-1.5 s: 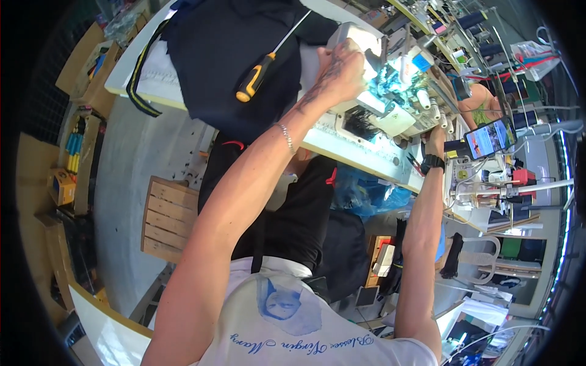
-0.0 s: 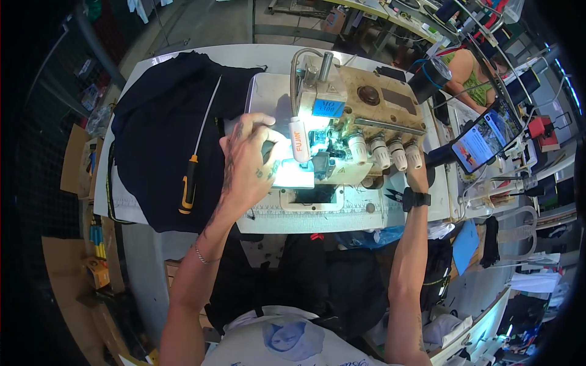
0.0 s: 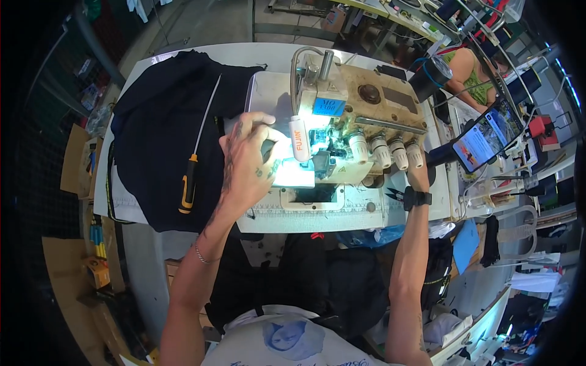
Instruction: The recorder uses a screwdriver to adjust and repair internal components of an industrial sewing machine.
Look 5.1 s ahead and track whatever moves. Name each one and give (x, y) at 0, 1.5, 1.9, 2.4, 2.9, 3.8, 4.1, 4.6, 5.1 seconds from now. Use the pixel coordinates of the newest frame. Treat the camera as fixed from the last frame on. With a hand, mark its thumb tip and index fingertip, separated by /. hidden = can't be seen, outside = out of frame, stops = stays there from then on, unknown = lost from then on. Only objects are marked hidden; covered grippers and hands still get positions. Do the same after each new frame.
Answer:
left hand: (271, 155)/(274, 136) (283, 165)/(285, 150) (285, 170)/(288, 152) (283, 163)/(285, 142) (287, 157)/(285, 137) (277, 165)/(278, 146) (275, 157)/(279, 142) (214, 150)/(206, 145) (181, 175)/(174, 180)
right hand: (402, 147)/(406, 130) (329, 190)/(334, 173) (312, 183)/(316, 163) (313, 182)/(316, 159) (314, 179)/(316, 160) (307, 183)/(311, 167) (306, 183)/(310, 168) (308, 180)/(312, 166) (317, 173)/(321, 160)

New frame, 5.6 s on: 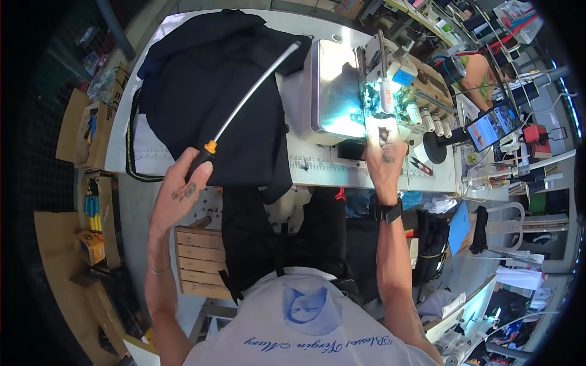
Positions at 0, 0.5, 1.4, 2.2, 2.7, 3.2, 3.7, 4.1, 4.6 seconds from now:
long screwdriver with black and yellow handle: (220, 135) (244, 149) (259, 108) (261, 103) (260, 104) (259, 103) (260, 99) (262, 98) (259, 93)
left hand: (209, 164)/(204, 171) (230, 163)/(220, 158) (241, 107)/(211, 119) (242, 100)/(210, 113) (243, 101)/(208, 114) (242, 102)/(211, 109) (246, 96)/(209, 106) (242, 100)/(233, 93) (242, 97)/(224, 91)
right hand: (369, 131)/(372, 129) (358, 145)/(358, 126) (354, 117)/(353, 104) (376, 137)/(377, 129) (363, 138)/(372, 134) (368, 132)/(370, 133) (368, 131)/(371, 131) (367, 134)/(372, 133) (368, 133)/(370, 137)

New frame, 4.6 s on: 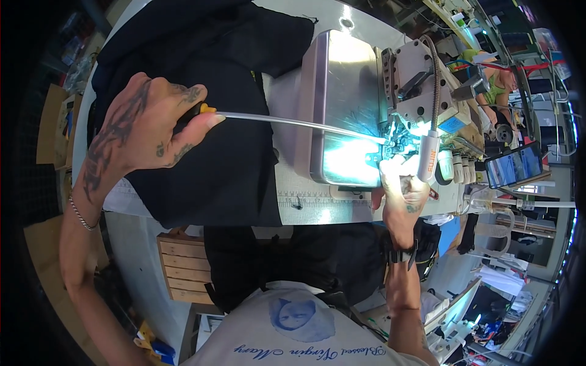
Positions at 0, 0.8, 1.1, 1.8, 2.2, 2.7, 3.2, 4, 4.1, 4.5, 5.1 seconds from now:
long screwdriver with black and yellow handle: (236, 115) (243, 118) (242, 119) (241, 114) (237, 110) (220, 117) (224, 118) (233, 117) (231, 116) (230, 112) (234, 125)
left hand: (212, 121)/(188, 110) (218, 127)/(181, 123) (222, 127)/(180, 120) (227, 119)/(174, 117) (226, 112)/(176, 111) (204, 113)/(168, 121) (216, 123)/(167, 127) (217, 122)/(159, 137) (216, 119)/(159, 135) (208, 119)/(173, 112) (213, 131)/(169, 142)
right hand: (381, 167)/(382, 171) (382, 166)/(384, 171) (381, 165)/(383, 173) (377, 162)/(380, 167) (368, 163)/(373, 159) (367, 171)/(375, 172) (367, 172)/(376, 178) (370, 166)/(376, 169) (370, 165)/(376, 168) (371, 163)/(378, 167) (375, 177)/(372, 173)

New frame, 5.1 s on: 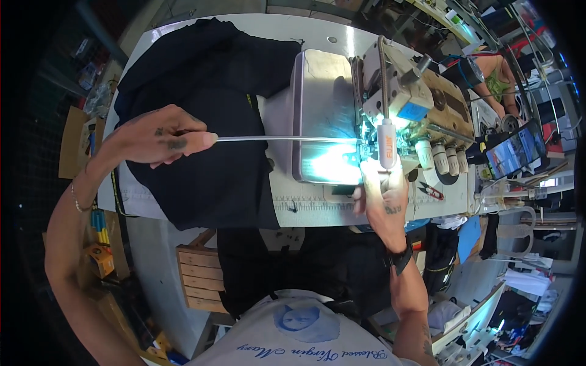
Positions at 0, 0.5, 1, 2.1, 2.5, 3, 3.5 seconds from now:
long screwdriver with black and yellow handle: (229, 139) (236, 146) (233, 147) (237, 150) (242, 139) (243, 142) (242, 153)
left hand: (210, 144)/(179, 154) (212, 156)/(185, 157) (222, 157)/(175, 158) (227, 170)/(190, 148) (219, 152)/(192, 148) (224, 148)/(186, 161) (228, 168)/(197, 154)
right hand: (363, 178)/(362, 175) (361, 181)/(367, 177) (363, 182)/(368, 182) (375, 174)/(372, 177) (374, 172)/(369, 179) (377, 174)/(374, 177) (378, 177)/(383, 173)

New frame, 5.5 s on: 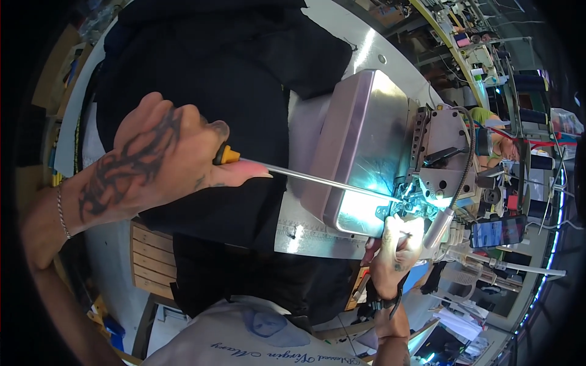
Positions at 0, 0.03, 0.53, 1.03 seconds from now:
long screwdriver with black and yellow handle: (264, 167) (264, 166) (217, 117) (353, 88)
left hand: (248, 190)/(193, 149) (247, 190)/(194, 148) (203, 135)/(180, 132) (343, 167)/(359, 141)
right hand: (389, 222)/(385, 221) (389, 222)/(387, 220) (398, 237)/(397, 228) (436, 210)/(437, 199)

